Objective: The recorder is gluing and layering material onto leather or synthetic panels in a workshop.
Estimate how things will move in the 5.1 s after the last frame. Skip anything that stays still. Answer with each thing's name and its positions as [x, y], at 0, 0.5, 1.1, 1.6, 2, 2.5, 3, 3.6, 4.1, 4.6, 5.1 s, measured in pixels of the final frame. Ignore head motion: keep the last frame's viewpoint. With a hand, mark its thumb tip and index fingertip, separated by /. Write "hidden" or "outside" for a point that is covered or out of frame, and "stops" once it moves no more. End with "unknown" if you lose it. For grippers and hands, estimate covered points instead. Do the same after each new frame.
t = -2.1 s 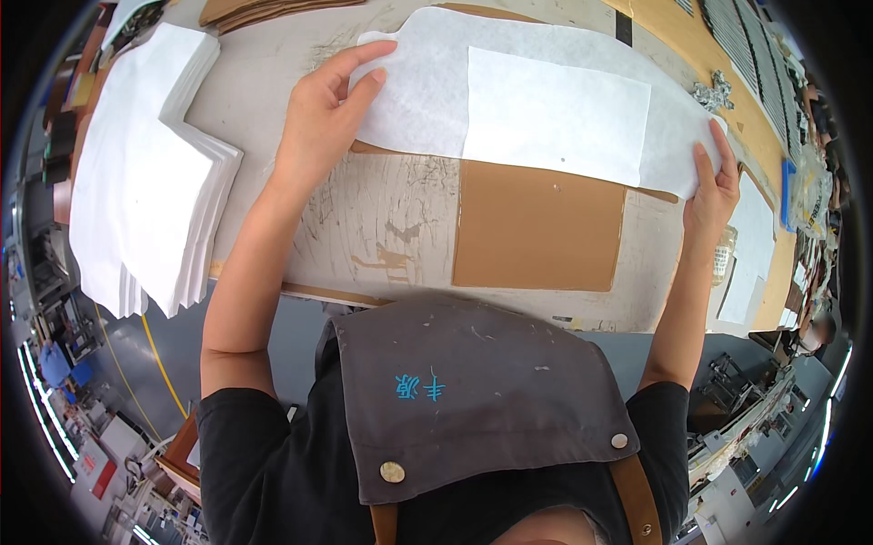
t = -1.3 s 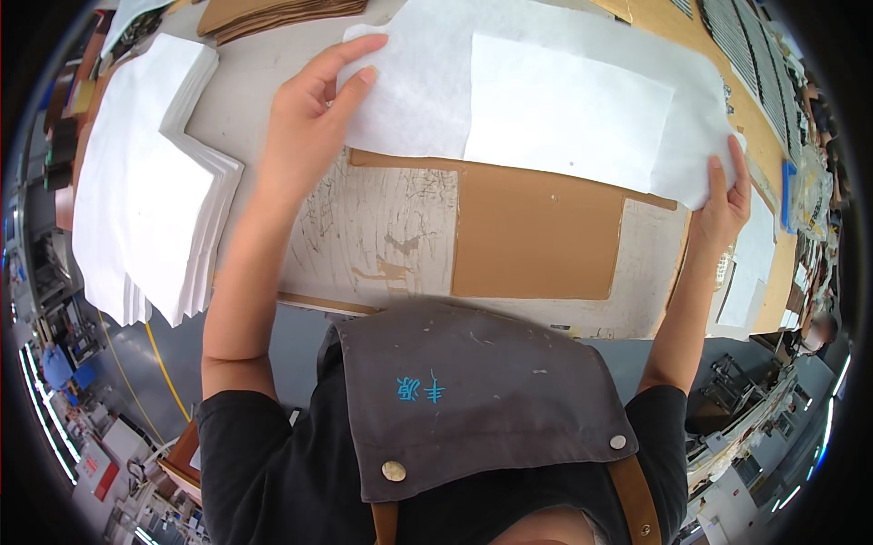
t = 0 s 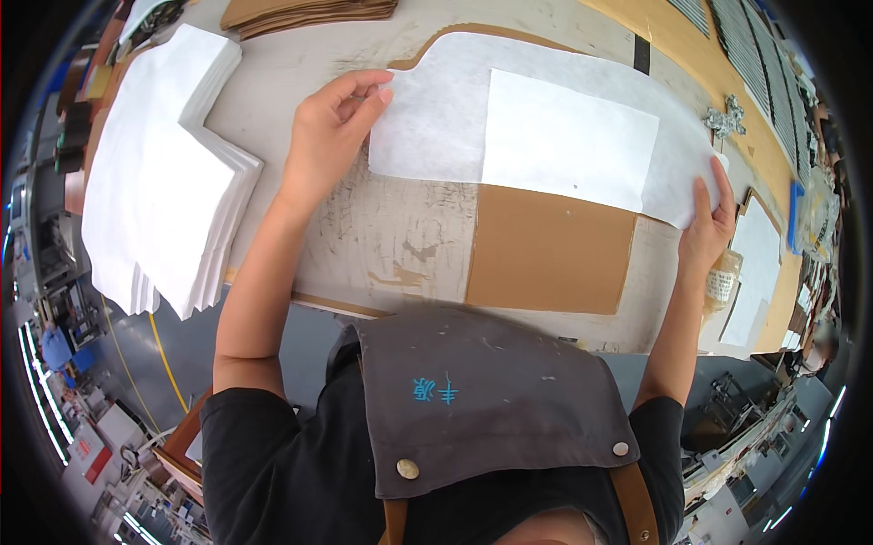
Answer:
left hand: [386, 104]/[387, 79] [390, 95]/[400, 75] [392, 132]/[401, 106] [392, 134]/[397, 114] [393, 172]/[390, 123] [435, 186]/[421, 115] [496, 217]/[530, 146] [553, 255]/[599, 208] [555, 258]/[598, 210] [556, 260]/[599, 212] [476, 220]/[517, 154]
right hand: [697, 179]/[708, 159] [700, 181]/[711, 162] [701, 176]/[710, 155] [690, 179]/[701, 157] [694, 181]/[705, 159] [693, 186]/[704, 164] [687, 182]/[700, 157] [661, 194]/[683, 148] [661, 198]/[685, 149] [690, 205]/[707, 172] [622, 244]/[635, 201]

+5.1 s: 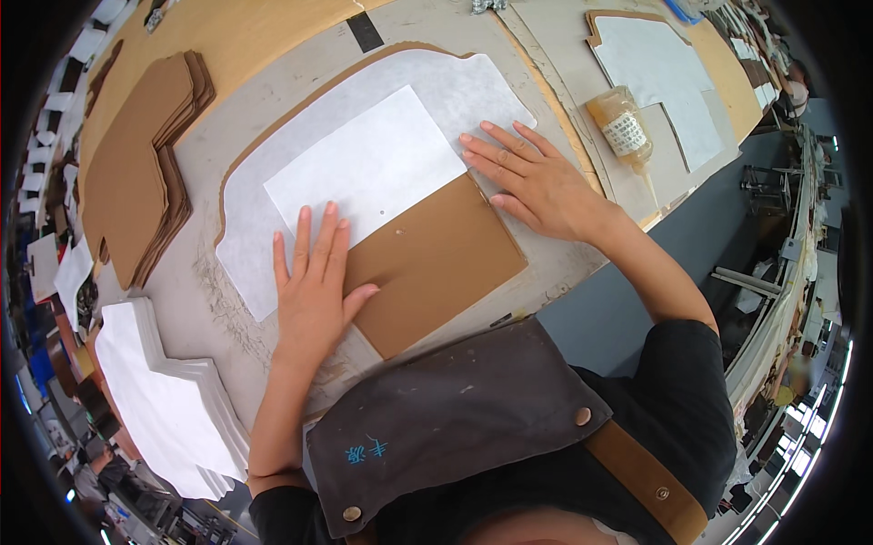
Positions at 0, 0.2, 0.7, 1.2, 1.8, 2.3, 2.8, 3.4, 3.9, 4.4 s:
white T-shaped lining sheet: [371, 184] [371, 184] [371, 184] [371, 184] [371, 184] [380, 183] [381, 178] [375, 181] [377, 209] [385, 202]
left hand: [363, 287]/[340, 220] [340, 287]/[305, 229] [318, 264]/[279, 214] [287, 259]/[242, 219] [320, 314]/[292, 262] [286, 185]/[275, 183] [278, 182]/[265, 174] [286, 213]/[278, 214] [370, 356]/[362, 352] [412, 343]/[409, 290]
right hand: [496, 195]/[471, 150] [496, 186]/[475, 143] [459, 134]/[437, 93] [475, 112]/[456, 68] [487, 118]/[468, 73] [412, 117]/[391, 91] [405, 118]/[386, 90] [420, 110]/[391, 66] [533, 232]/[505, 226] [461, 252]/[432, 211]

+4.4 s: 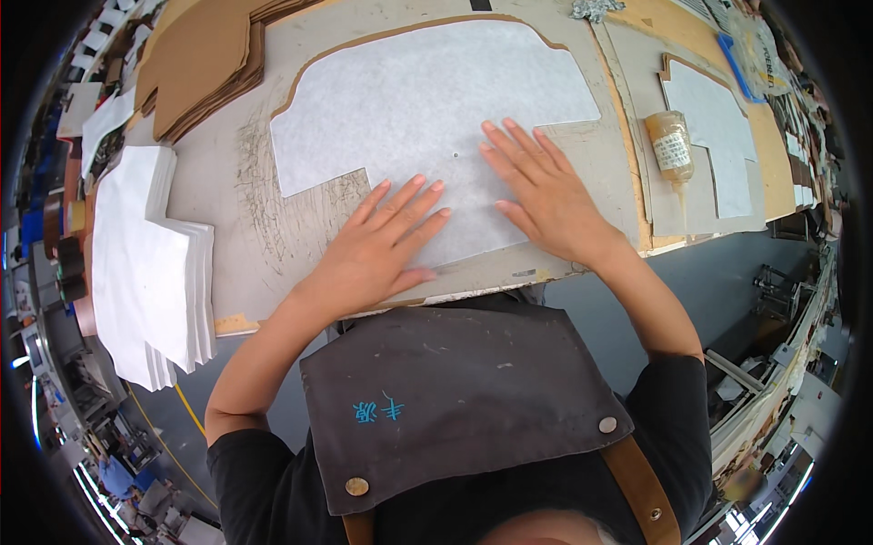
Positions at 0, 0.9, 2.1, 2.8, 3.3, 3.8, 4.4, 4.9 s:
left hand: [426, 276]/[445, 217] [400, 146]/[403, 90] [501, 34]/[497, 31] [506, 48]/[508, 36] [492, 24]/[498, 1] [443, 115]/[444, 63] [376, 141]/[357, 87] [375, 108]/[364, 73]
right hand: [503, 202]/[490, 153] [478, 103]/[467, 63] [538, 47]/[518, 33] [556, 54]/[543, 27] [537, 97]/[531, 67] [484, 86]/[474, 48] [479, 79]/[469, 40] [412, 100]/[395, 68]

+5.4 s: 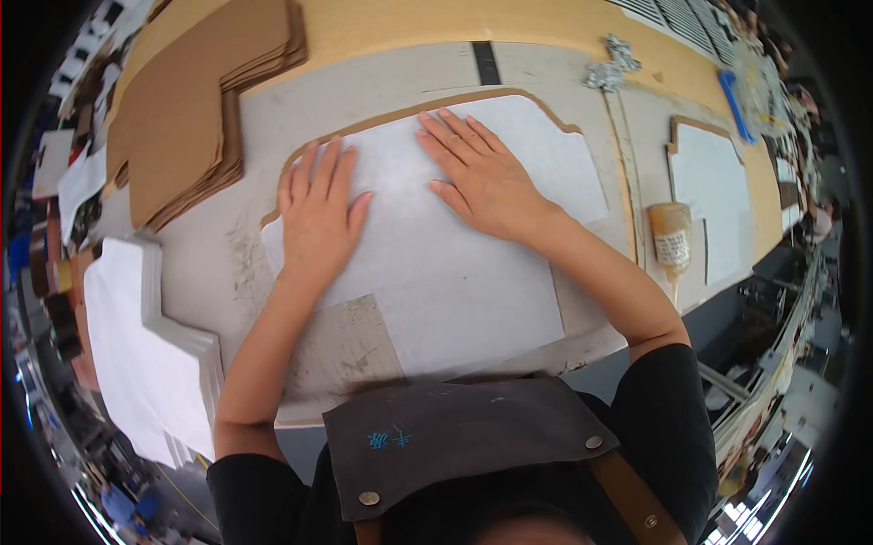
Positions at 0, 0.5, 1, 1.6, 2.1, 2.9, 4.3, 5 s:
crumpled grey patterned rag: [604, 76] [604, 76] [604, 76] [597, 78] [555, 117] [581, 157] [626, 132] [626, 132]
left hand: [365, 196]/[353, 152] [434, 175]/[439, 138] [546, 163]/[566, 146] [524, 151]/[541, 133] [513, 136]/[526, 114] [510, 132]/[521, 109] [410, 307]/[388, 245] [291, 242]/[257, 207]
right hand: [439, 183]/[430, 136] [579, 165]/[582, 129] [607, 120]/[603, 87] [598, 99]/[595, 76] [577, 125]/[570, 113] [599, 160]/[599, 151] [516, 231]/[517, 176] [564, 142]/[572, 104]

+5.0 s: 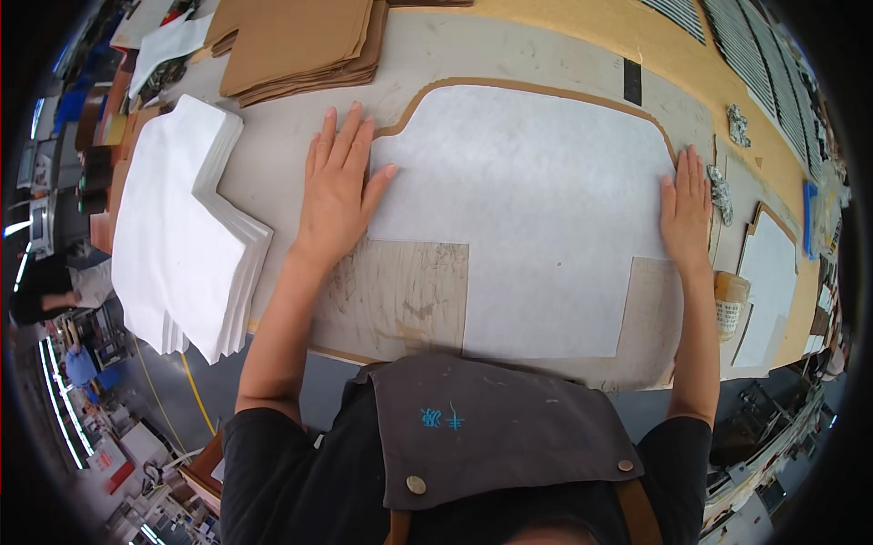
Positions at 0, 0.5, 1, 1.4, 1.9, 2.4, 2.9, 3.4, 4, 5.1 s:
white T-shaped lining sheet: [548, 221] [548, 221] [548, 221] [547, 224] [547, 222] [546, 223] [562, 218] stops
brown leather panel: [548, 221] [548, 221] [546, 223] [547, 223] [547, 221] [547, 222] [561, 218] [569, 216] stops
left hand: [388, 167]/[367, 120] [399, 106]/[397, 82] [407, 109]/[394, 103] [410, 104]/[397, 108] [424, 111]/[421, 96] [438, 121]/[437, 104] [377, 104]/[389, 90] [363, 98]/[372, 86] [381, 81]/[385, 70] [577, 146]/[594, 116]
right hand: [664, 181]/[681, 150] [651, 151]/[655, 119] [511, 126]/[506, 80] [493, 94]/[502, 55] [432, 142]/[460, 157] [452, 151]/[464, 163] [681, 115]/[670, 107] [665, 147]/[659, 147] [657, 134]/[654, 135] [721, 158]/[720, 159]

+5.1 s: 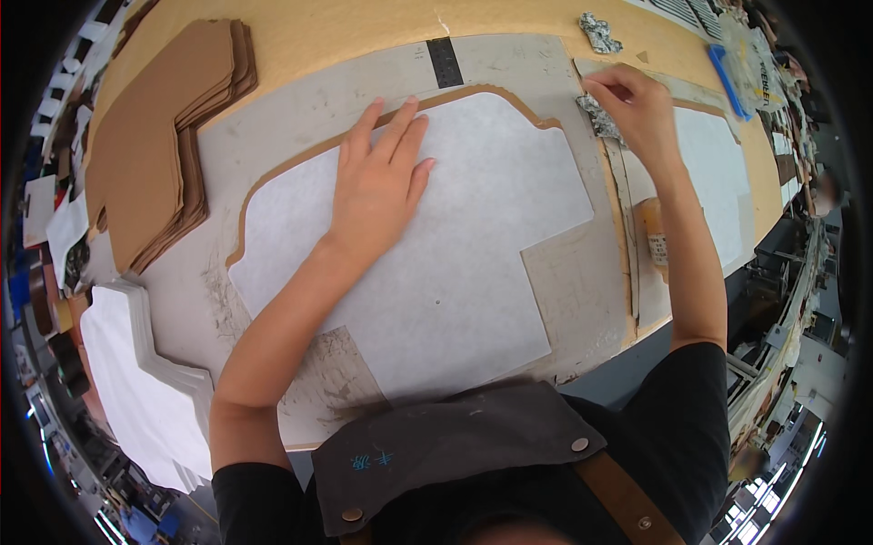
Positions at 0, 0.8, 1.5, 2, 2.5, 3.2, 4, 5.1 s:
glue squeeze bottle: [655, 234] [692, 136] [503, 12] [445, 28] [423, 27] [492, 7] [698, 94] [668, 197]
left hand: [421, 161]/[423, 122] [405, 127]/[403, 118] [417, 159]/[418, 132] [423, 177]/[421, 141] [423, 178]/[422, 141] [421, 176]/[418, 137] [457, 179]/[450, 119] [326, 226]/[280, 181]
right hand: [592, 81]/[594, 82] [713, 144]/[679, 103] [505, 13]/outside [409, 64]/[468, 5] [388, 68]/outside [460, 33]/outside [718, 86]/[687, 73] [428, 165]/[414, 115]

